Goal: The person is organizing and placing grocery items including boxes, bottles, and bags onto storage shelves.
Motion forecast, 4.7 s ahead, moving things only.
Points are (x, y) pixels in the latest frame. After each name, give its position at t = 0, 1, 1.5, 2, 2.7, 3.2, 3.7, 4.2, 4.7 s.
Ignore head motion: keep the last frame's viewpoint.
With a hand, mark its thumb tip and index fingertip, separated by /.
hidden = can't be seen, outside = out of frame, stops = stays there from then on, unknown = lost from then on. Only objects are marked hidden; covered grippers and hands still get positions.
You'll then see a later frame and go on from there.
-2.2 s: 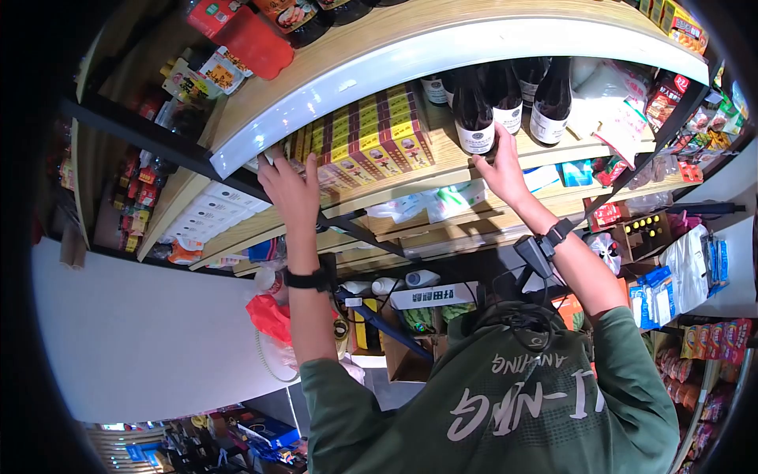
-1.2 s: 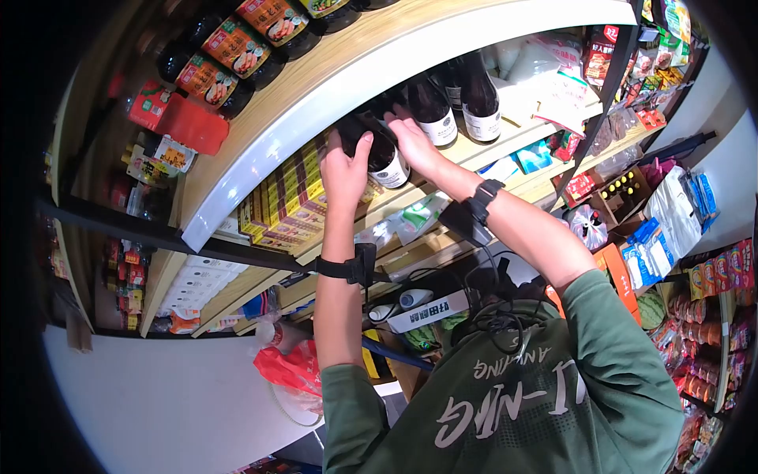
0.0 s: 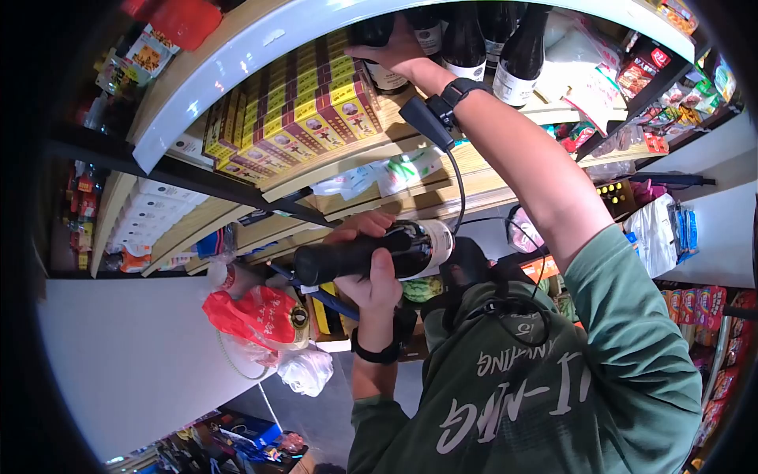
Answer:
dark wine bottle with white label: (385, 251) (420, 142) (426, 83) (406, 77) (409, 71) (405, 74) (419, 55) stops
dark wine bottle with white label: (463, 47) (463, 47) (463, 47) (463, 47) (463, 47) (463, 47) (463, 47) (472, 60) (460, 65)
dark wine bottle with white label: (381, 57) (401, 48) hidden hidden hidden hidden hidden hidden hidden
left hand: (383, 250)/(347, 225) (426, 107)/(409, 93) (433, 31)/(407, 22) (406, 37)/(381, 30) (408, 39)/(371, 28) (399, 44)/(361, 32) (414, 61)/(373, 42) (487, 28)/(446, 14) (470, 29)/(437, 18)
right hand: (349, 51)/(392, 12) (426, 203)/(422, 146) (418, 131)/(426, 83) (407, 116)/(420, 74) (428, 119)/(430, 89) (492, 142)/(489, 123) (551, 119)/(548, 112) (513, 75)/(531, 44) (505, 78)/(530, 43)

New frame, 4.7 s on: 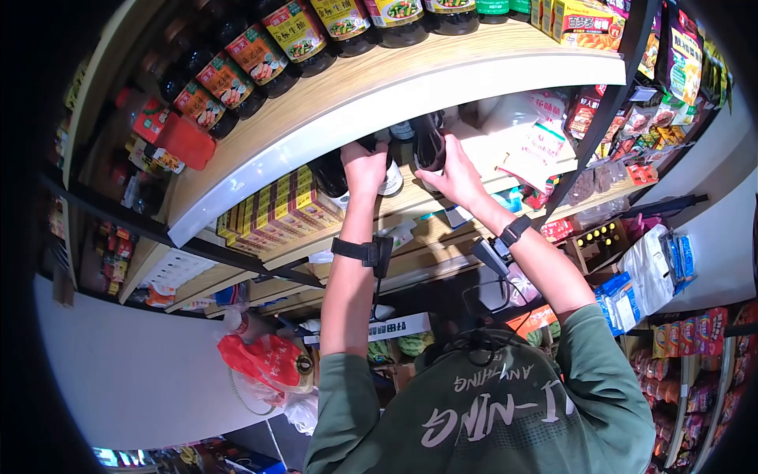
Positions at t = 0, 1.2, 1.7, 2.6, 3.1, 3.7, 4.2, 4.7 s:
dark wine bottle with white label: (429, 145) (383, 150) (377, 154) (379, 151) (379, 151) (379, 151) hidden hidden
plain white bag of granules: (477, 152) (477, 152) (477, 152) (477, 152) (477, 152) (477, 152) (459, 142) (456, 141)
left hand: (382, 137)/(359, 132) (380, 156)/(352, 141) (378, 155)/(346, 137) (368, 155)/(344, 141) (364, 217)/(354, 202) (408, 239)/(407, 236) (421, 250)/(421, 250) (443, 256)/(442, 258)
right hand: (421, 171)/(442, 131) (393, 170)/(404, 124) (378, 158)/(383, 127) (388, 198)/(395, 165) (385, 196)/(393, 164) (430, 172)/(432, 148) (459, 157)/(465, 123) (454, 160)/(463, 124)

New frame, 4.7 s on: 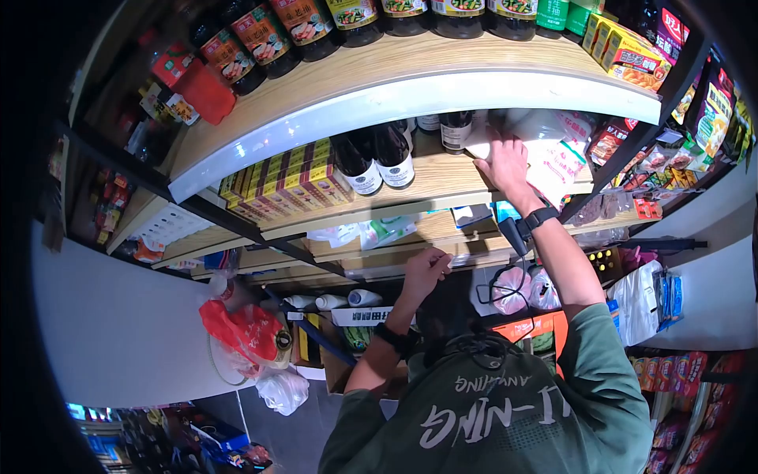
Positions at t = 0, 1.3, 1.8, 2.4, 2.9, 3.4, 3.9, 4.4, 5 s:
dark wine bottle with white label: (456, 130) (438, 136) (438, 143) (434, 149) (434, 149) (432, 149) (431, 145) (429, 150) (428, 151)
left hand: (449, 254)/(447, 256) (468, 228)/(468, 227) (461, 201)/(461, 200) (447, 165)/(412, 146) (450, 153)/(403, 128) (445, 151)/(400, 127) (447, 164)/(410, 139) (436, 185)/(416, 164) (437, 185)/(417, 165)
right hand: (477, 161)/(493, 128) (429, 112)/(435, 92) (427, 124)/(431, 104) (444, 124)/(452, 104) (458, 95)/(456, 89) (455, 98)/(453, 93) (478, 93)/(479, 83) (454, 111)/(462, 90) (452, 109)/(453, 89)

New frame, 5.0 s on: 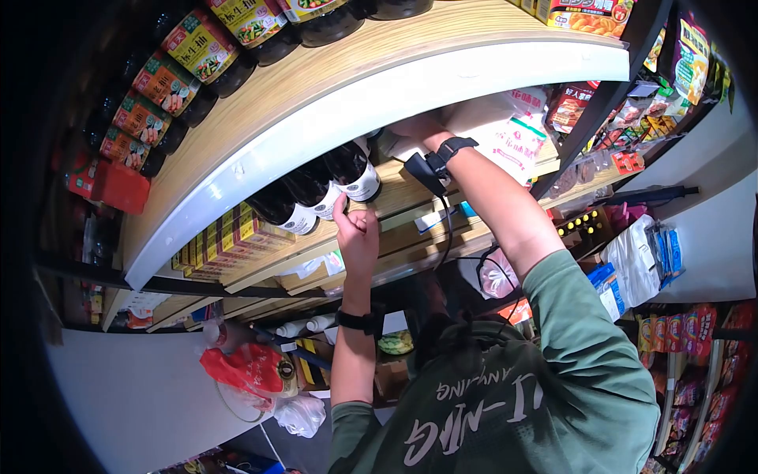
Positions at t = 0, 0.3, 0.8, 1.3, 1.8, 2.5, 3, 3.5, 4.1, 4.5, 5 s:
white bag with pink print and green stripe: (516, 147) (516, 147) (516, 147) (516, 147) (516, 147) hidden hidden (517, 162) (522, 161) stops
plain white bag of granules: (403, 147) (403, 147) (403, 147) (416, 155) (408, 165) (420, 169) (434, 169) (457, 161) stops
left hand: (372, 208)/(345, 192) (370, 209)/(344, 192) (395, 217)/(383, 204) (438, 174)/(431, 140) (438, 184)/(430, 154) (454, 189)/(443, 162) (463, 185)/(450, 158) (465, 183)/(453, 152) (475, 175)/(447, 150) (474, 169)/(415, 142) (469, 155)/(443, 141)
right hand: (372, 115)/(370, 91) (383, 96)/(385, 79) (420, 58)/(422, 46) (437, 53)/(438, 43) (440, 59)/(442, 51) (402, 88)/(404, 79) (445, 93)/(445, 84) (523, 168)/(520, 165) (526, 167)/(531, 149) stops

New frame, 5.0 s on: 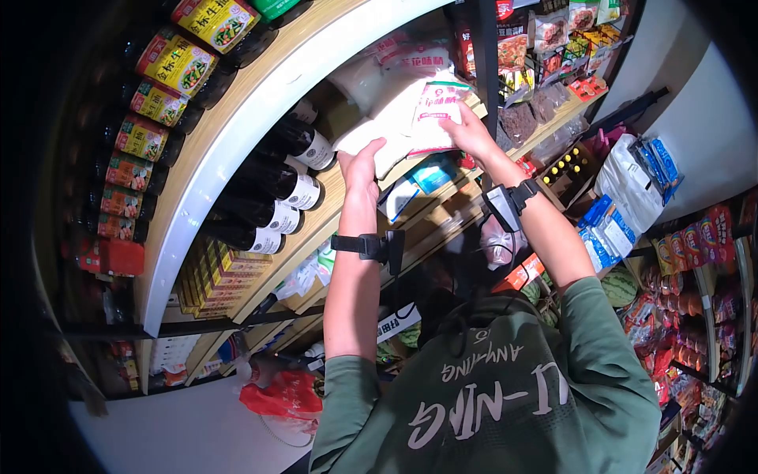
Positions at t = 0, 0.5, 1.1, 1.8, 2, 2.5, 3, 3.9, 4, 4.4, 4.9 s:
white bag with pink print and green stripe: (436, 115) (435, 116) (438, 115) (439, 116) (440, 117) (439, 112) (439, 115) (430, 115) (433, 115) (432, 113) (424, 96)
plain white bag of granules: (367, 145) (346, 104) (339, 105) hidden hidden hidden hidden hidden hidden hidden hidden
plain white bag of granules: (397, 104) (397, 104) (397, 104) (397, 104) (397, 104) (397, 104) (393, 104) (344, 103) (338, 112) (339, 115) (342, 124)
left hand: (382, 134)/(362, 131) (363, 104)/(324, 105) (317, 89)/(314, 83) (316, 119)/(306, 109) (326, 85)/(314, 83) (348, 88)/(332, 85) (408, 105)/(392, 96) (357, 104)/(325, 110) (363, 109)/(332, 119) (355, 120)/(330, 120) (365, 135)/(363, 135)
right hand: (439, 117)/(439, 103) (439, 118)/(438, 100) (440, 120)/(441, 101) (440, 120)/(441, 104) (441, 120)/(441, 105) (439, 120)/(442, 104) (438, 119)/(440, 103) (435, 120)/(436, 102) (434, 121)/(435, 102) (436, 121)/(437, 105) (432, 110)/(431, 88)

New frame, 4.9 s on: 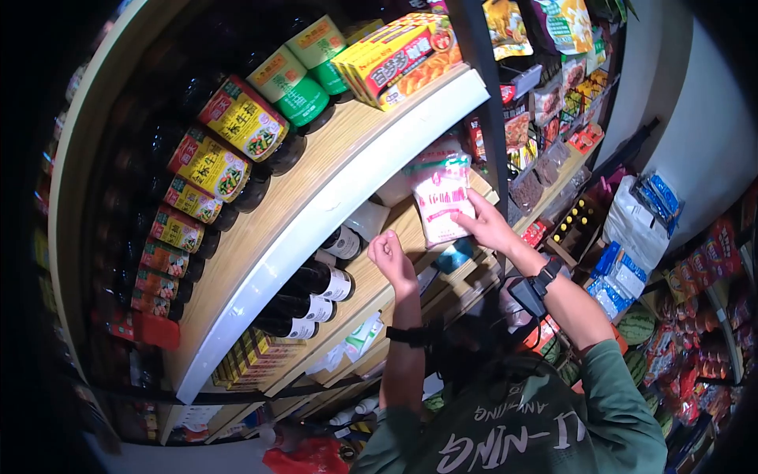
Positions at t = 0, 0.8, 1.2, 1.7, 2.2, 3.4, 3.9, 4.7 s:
white bag with pink print and green stripe: (444, 201) (437, 195) (439, 200) (428, 205) (435, 206) (410, 225) (410, 225) (402, 228)
clear white bag with pink print: (435, 160) hidden hidden hidden (414, 178) (390, 197) (395, 196) (382, 203)
left hand: (389, 231)/(388, 230) (446, 265)/(437, 249) (447, 270)/(439, 256) (438, 228)/(422, 211) (444, 222)/(428, 202) (416, 227)/(397, 219) (415, 228)/(396, 217) (404, 227)/(385, 218)
right hand: (451, 210)/(448, 186) (354, 218)/(345, 197) (348, 214)/(354, 183) (439, 186)/(436, 173) (445, 170)/(443, 172) (423, 143)/(426, 130) (410, 137)/(415, 127) (413, 125)/(412, 113)

